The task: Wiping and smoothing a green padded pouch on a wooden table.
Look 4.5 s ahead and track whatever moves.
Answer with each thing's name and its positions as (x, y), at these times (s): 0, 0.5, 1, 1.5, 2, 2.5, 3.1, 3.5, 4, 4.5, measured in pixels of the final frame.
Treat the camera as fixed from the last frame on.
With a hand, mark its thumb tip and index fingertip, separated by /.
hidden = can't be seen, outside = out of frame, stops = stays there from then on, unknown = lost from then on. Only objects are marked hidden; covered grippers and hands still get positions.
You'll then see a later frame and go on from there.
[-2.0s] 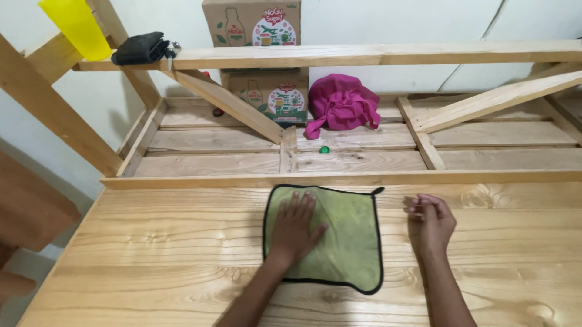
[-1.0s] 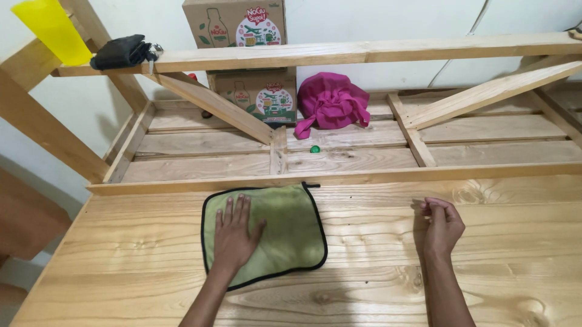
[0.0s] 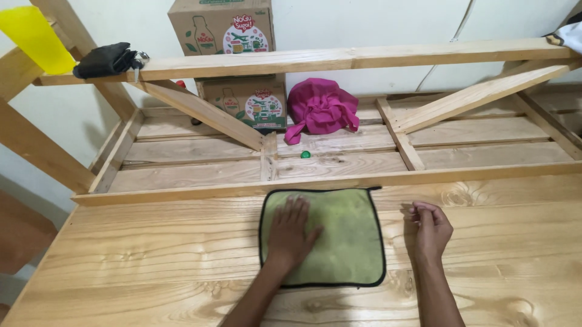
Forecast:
green cloth with black trim: (322, 237) (363, 235) (337, 240) (346, 234) (354, 273) (373, 248) (332, 239) (332, 243) (352, 242) (353, 259)
left hand: (320, 228)/(305, 200) (375, 225)/(360, 197) (336, 232)/(321, 204) (354, 223)/(337, 197) (359, 269)/(349, 232) (391, 244)/(378, 213) (331, 229)/(316, 203) (330, 236)/(314, 209) (272, 221)/(262, 201) (270, 223)/(260, 202)
right hand: (422, 207)/(417, 204) (423, 208)/(416, 203) (423, 209)/(418, 204) (420, 208)/(415, 204) (422, 208)/(417, 203) (424, 207)/(418, 204) (405, 212)/(398, 209) (363, 217)/(362, 214) (328, 231)/(332, 211) (321, 259)/(319, 226)

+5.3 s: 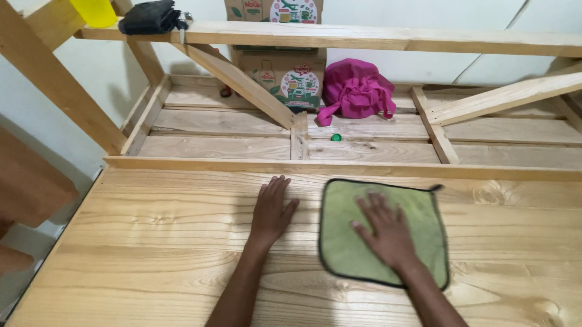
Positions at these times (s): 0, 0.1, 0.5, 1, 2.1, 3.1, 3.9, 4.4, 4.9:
green cloth with black trim: (383, 234) (398, 229) (341, 223) (394, 225) (319, 225) (245, 226) (170, 231) (151, 214) (212, 210)
left hand: (296, 200)/(287, 179) (298, 200)/(287, 180) (292, 192)/(280, 175) (295, 195)/(281, 175) (323, 211)/(311, 188) (248, 212)/(234, 188) (148, 224)/(130, 206) (131, 200)/(115, 183) (199, 195)/(184, 175)
right hand: (353, 227)/(357, 198) (366, 217)/(373, 191) (315, 213)/(324, 186) (365, 210)/(374, 186) (410, 201)/(407, 195) (307, 218)/(303, 204) (174, 219)/(176, 193) (155, 209)/(160, 183) (217, 205)/(220, 179)

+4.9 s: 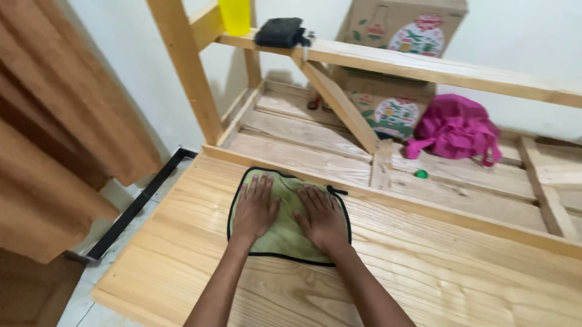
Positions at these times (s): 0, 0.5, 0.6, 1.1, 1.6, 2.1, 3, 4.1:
green cloth with black trim: (288, 217) (380, 248) (401, 255) (535, 307) outside (484, 294) (456, 280) (386, 280)
left hand: (279, 200)/(269, 177) (365, 229)/(356, 203) (386, 237)/(378, 209) (527, 288)/(523, 255) (549, 322)/(547, 286) (478, 280)/(474, 248) (452, 265)/(445, 234) (371, 268)/(367, 236)
right hand: (295, 214)/(302, 190) (390, 242)/(399, 216) (412, 249)/(422, 222) (548, 299)/(567, 279) outside (495, 286)/(513, 266) (466, 270)/(484, 249) (396, 272)/(406, 243)

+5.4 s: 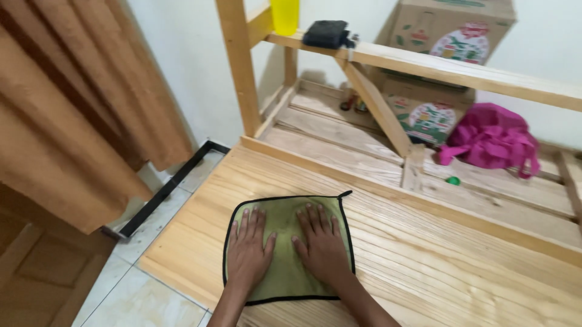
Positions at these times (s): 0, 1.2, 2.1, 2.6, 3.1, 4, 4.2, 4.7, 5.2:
green cloth with black trim: (288, 249) (299, 210) (460, 273) (554, 304) outside outside outside (573, 320) outside
left hand: (275, 235)/(262, 211) (288, 196)/(281, 172) (451, 254)/(447, 226) (548, 289)/(547, 259) outside outside outside (572, 306)/(571, 274) (575, 322)/(574, 289)
right hand: (295, 239)/(301, 212) (310, 203)/(319, 182) (476, 264)/(493, 244) (569, 293)/outside outside outside outside (581, 311)/outside (579, 325)/outside

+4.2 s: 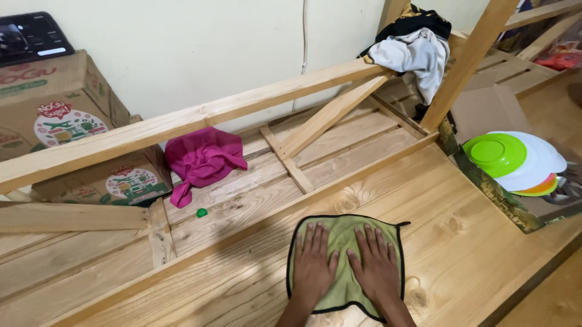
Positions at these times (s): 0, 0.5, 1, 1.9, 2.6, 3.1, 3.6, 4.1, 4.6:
green cloth with black trim: (346, 264) (313, 257) (317, 267) (289, 273) (267, 294) (231, 307) outside outside outside
left hand: (337, 250)/(323, 226) (303, 252)/(291, 229) (309, 263)/(298, 238) (278, 269)/(263, 246) (252, 288)/(232, 267) (213, 300)/(192, 280) outside/(175, 321) outside outside
right hand: (349, 252)/(358, 230) (315, 242)/(321, 220) (318, 254)/(323, 230) (292, 258)/(297, 233) (271, 275)/(276, 247) (237, 288)/(240, 259) (222, 322)/(221, 287) outside/(191, 310) outside

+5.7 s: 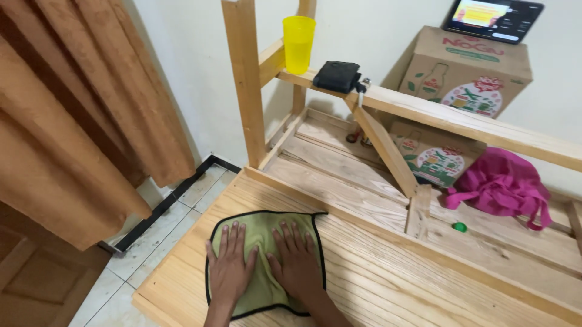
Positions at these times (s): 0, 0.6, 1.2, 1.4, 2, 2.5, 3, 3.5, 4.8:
green cloth with black trim: (265, 262) (308, 257) (383, 297) (405, 309) outside outside outside outside outside
left hand: (256, 248)/(241, 224) (299, 238)/(286, 212) (374, 284)/(367, 252) (397, 300)/(390, 264) (455, 325)/(448, 288) outside/(512, 319) outside outside outside
right hand: (269, 254)/(276, 229) (318, 254)/(326, 229) (392, 305)/(403, 274) (412, 311)/(426, 282) outside/(492, 314) outside outside outside outside

